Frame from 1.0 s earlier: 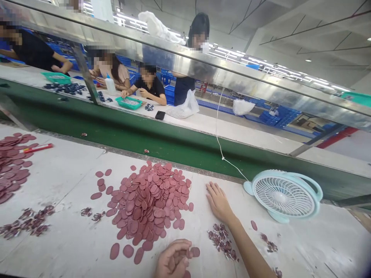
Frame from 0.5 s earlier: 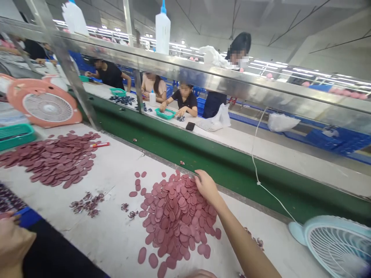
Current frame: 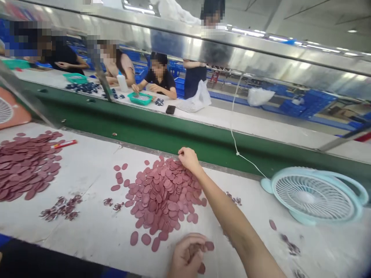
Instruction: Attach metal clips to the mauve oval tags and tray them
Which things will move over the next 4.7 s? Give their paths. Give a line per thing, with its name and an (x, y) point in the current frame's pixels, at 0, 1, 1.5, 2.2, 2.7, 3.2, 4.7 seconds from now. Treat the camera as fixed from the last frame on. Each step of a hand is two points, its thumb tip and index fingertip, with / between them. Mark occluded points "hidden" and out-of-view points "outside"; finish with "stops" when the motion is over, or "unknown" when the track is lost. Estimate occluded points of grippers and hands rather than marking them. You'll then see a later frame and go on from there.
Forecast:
clear glue bottle: hidden (289, 260) outside outside outside (284, 265) (272, 254)
mauve oval tag: (194, 249) outside outside outside outside (243, 277) outside
left hand: (203, 254)/(204, 247) outside/(236, 270) outside outside outside outside/(239, 267) outside
right hand: (178, 157)/(179, 154) (292, 255)/(281, 250) unknown

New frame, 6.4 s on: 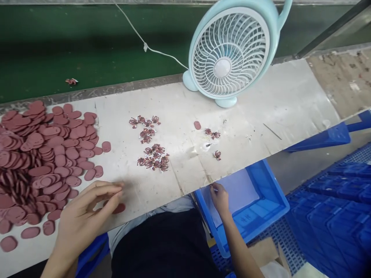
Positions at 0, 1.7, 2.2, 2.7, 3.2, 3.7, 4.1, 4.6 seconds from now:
clear glue bottle: (200, 148) (200, 148) (200, 148) (200, 148) (200, 148) (190, 189) (183, 194) (163, 208)
mauve oval tag: (118, 185) hidden hidden hidden (124, 204) (142, 204) (141, 204) (137, 207)
right hand: (210, 185)/(211, 183) outside (40, 102)/(42, 94) (133, 141)/(135, 145) (204, 139)/(195, 140) (171, 194)/(171, 186) (167, 197)/(172, 187) (167, 201)/(167, 192)

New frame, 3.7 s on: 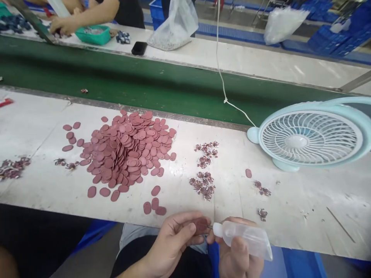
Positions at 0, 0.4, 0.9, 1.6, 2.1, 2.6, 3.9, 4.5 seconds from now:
clear glue bottle: (243, 238) (240, 241) (244, 247) (253, 210) (246, 198) stops
mauve oval tag: (200, 225) (199, 224) (196, 225) (196, 222) (189, 214) (187, 215) (198, 226) (199, 227)
metal clip: hidden hidden hidden hidden (208, 190) (221, 198) (203, 223) (204, 224)
left hand: (197, 224)/(203, 216) (196, 224)/(202, 215) (194, 224)/(200, 216) (192, 221)/(199, 214) (185, 213)/(190, 206) (184, 214)/(189, 207) (195, 232)/(194, 223) (197, 231)/(197, 237)
right hand: (234, 234)/(231, 225) (224, 232)/(226, 225) (234, 239)/(229, 229) (269, 210)/(257, 198) (213, 196)/(209, 190) (224, 201)/(224, 202) (202, 229)/(200, 231) (202, 231)/(201, 232)

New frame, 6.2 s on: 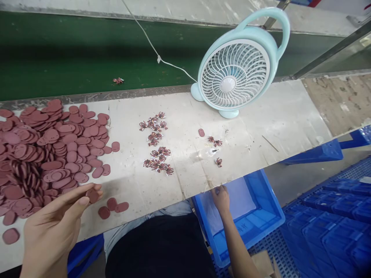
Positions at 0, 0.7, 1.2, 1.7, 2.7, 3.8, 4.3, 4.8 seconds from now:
clear glue bottle: (203, 154) (203, 154) (203, 154) (203, 154) (203, 154) (196, 196) stops
mauve oval tag: (93, 195) hidden hidden hidden (128, 203) (153, 204) stops
metal clip: (118, 80) (118, 80) (76, 67) hidden hidden hidden hidden hidden
left hand: (89, 192)/(87, 183) (113, 210)/(122, 202) unknown
right hand: (212, 186)/(214, 185) (108, 95)/(111, 97) (66, 74)/(70, 66) outside (219, 162)/(200, 155) (175, 201)/(176, 187) (173, 203)/(174, 189) (173, 204)/(175, 190)

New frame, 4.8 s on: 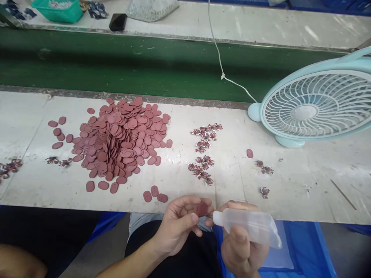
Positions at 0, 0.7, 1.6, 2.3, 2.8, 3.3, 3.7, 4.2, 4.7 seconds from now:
clear glue bottle: (248, 226) (247, 179) stops
mauve oval tag: (201, 209) (179, 198) (194, 211) (196, 208) (273, 236) (256, 220) hidden hidden hidden
mauve oval tag: (154, 191) (154, 191) (154, 191) (154, 191) (157, 191) (158, 194) (160, 197) (161, 202) (201, 225)
metal clip: (209, 181) (208, 182) (198, 209) (200, 205) (284, 242) hidden hidden hidden hidden
left hand: (198, 216)/(199, 202) (174, 200)/(176, 193) (192, 216)/(190, 213) (193, 214)/(194, 215) (153, 201)/(156, 192) unknown
right hand: (232, 222)/(229, 207) (207, 187)/(212, 183) (199, 214)/(194, 206) (200, 208)/(196, 204) (284, 244)/(280, 236) (253, 214)/(253, 213) (246, 212)/(249, 211) (261, 212)/(262, 213) (274, 189)/(250, 182)

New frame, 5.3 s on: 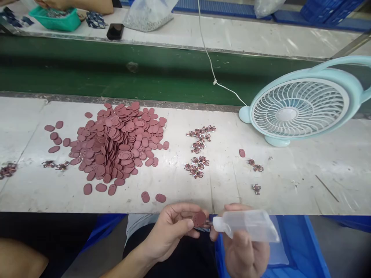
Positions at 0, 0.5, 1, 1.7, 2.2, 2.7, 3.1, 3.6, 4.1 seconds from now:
clear glue bottle: (246, 225) (241, 233) (241, 215) (241, 191) (231, 176) stops
mauve oval tag: (199, 219) (196, 217) (196, 216) (192, 212) (177, 202) (179, 204) (187, 207) (192, 208) (191, 208)
metal clip: hidden (197, 175) (197, 175) (197, 175) (197, 175) (201, 181) (197, 208) (198, 207) (196, 204)
left hand: (196, 221)/(200, 209) (195, 222)/(200, 209) (195, 220)/(200, 208) (192, 217)/(196, 205) (176, 204)/(180, 194) (179, 203)/(183, 195) (187, 212)/(190, 199) (191, 214)/(190, 208) (189, 212)/(190, 214)
right hand: (239, 226)/(230, 209) (223, 228)/(224, 211) unknown

